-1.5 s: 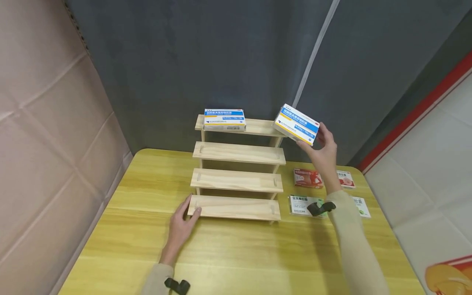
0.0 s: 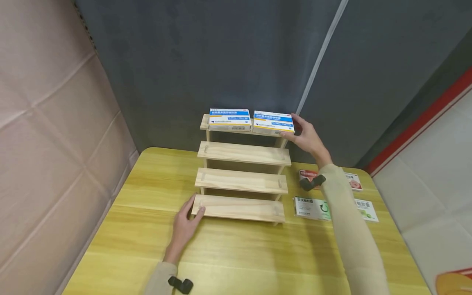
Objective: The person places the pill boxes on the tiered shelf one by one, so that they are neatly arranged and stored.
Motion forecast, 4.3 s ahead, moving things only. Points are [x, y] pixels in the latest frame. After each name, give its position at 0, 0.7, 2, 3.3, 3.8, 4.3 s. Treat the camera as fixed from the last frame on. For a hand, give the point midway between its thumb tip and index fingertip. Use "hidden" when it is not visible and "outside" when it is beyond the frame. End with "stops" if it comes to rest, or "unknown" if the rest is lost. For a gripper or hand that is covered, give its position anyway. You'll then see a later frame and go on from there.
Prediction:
right hand: [287, 123] [289, 127] [314, 146] [324, 176] [323, 186] [324, 195]

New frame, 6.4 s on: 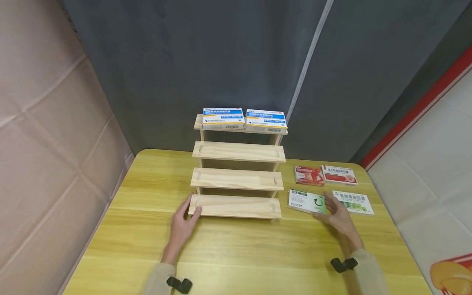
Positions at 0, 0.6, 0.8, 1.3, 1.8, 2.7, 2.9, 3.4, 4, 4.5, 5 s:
white pill box with green ring logo: [307, 202] [312, 196] [314, 194] [317, 185] [318, 180] [309, 171] [304, 168] [291, 165] [276, 162] [263, 159] [248, 156]
right hand: [321, 203] [329, 198] [331, 197] [335, 192] [334, 187] [326, 178] [322, 175] [308, 171] [293, 166] [280, 162] [265, 158]

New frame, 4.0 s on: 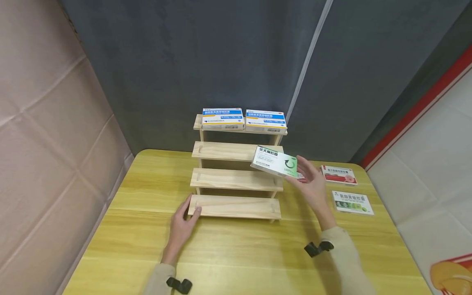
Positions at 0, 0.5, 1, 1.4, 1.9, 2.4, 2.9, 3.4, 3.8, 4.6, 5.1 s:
white pill box with green ring logo: [275, 162] [262, 159] [247, 156] [240, 154] [229, 152] [225, 150] stops
right hand: [293, 166] [279, 163] [264, 158] [256, 155] [243, 151] [239, 148] [239, 149] [249, 153] [259, 154] [278, 158] [291, 162]

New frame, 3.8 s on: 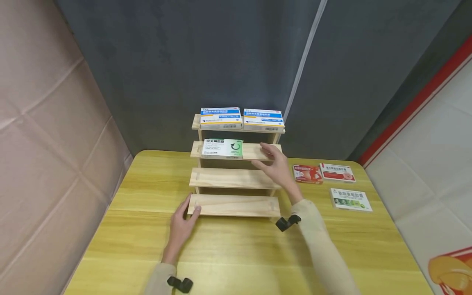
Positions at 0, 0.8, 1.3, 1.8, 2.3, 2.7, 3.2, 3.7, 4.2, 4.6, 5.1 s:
right hand: [257, 153] [276, 157] [289, 161] [305, 165] [323, 168] [337, 169] [351, 173] [357, 179] [358, 189] [359, 192] [360, 195]

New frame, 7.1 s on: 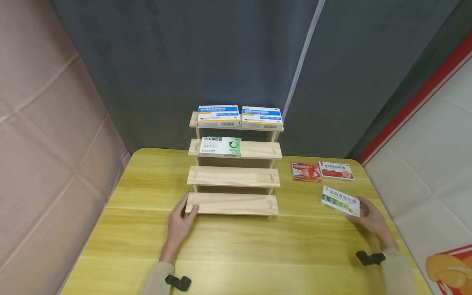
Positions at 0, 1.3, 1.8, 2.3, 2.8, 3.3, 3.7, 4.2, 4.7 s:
white pill box with green picture strip: [341, 202] [343, 192] [343, 186] [341, 179] [339, 175] [334, 167] [328, 164] [318, 160] [310, 158]
right hand: [356, 208] [361, 203] [361, 197] [357, 191] [354, 187] [351, 179] [344, 175] [335, 170] [327, 166]

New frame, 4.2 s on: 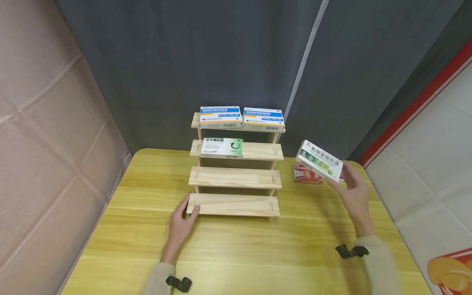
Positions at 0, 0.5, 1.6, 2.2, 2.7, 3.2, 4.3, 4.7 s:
white pill box with green picture strip: [320, 161] [312, 159] [297, 158] [288, 156] [280, 156] [274, 154] [263, 150] [262, 149]
right hand: [337, 171] [329, 168] [313, 164] [306, 161] [298, 160] [290, 157] [281, 151] [279, 150]

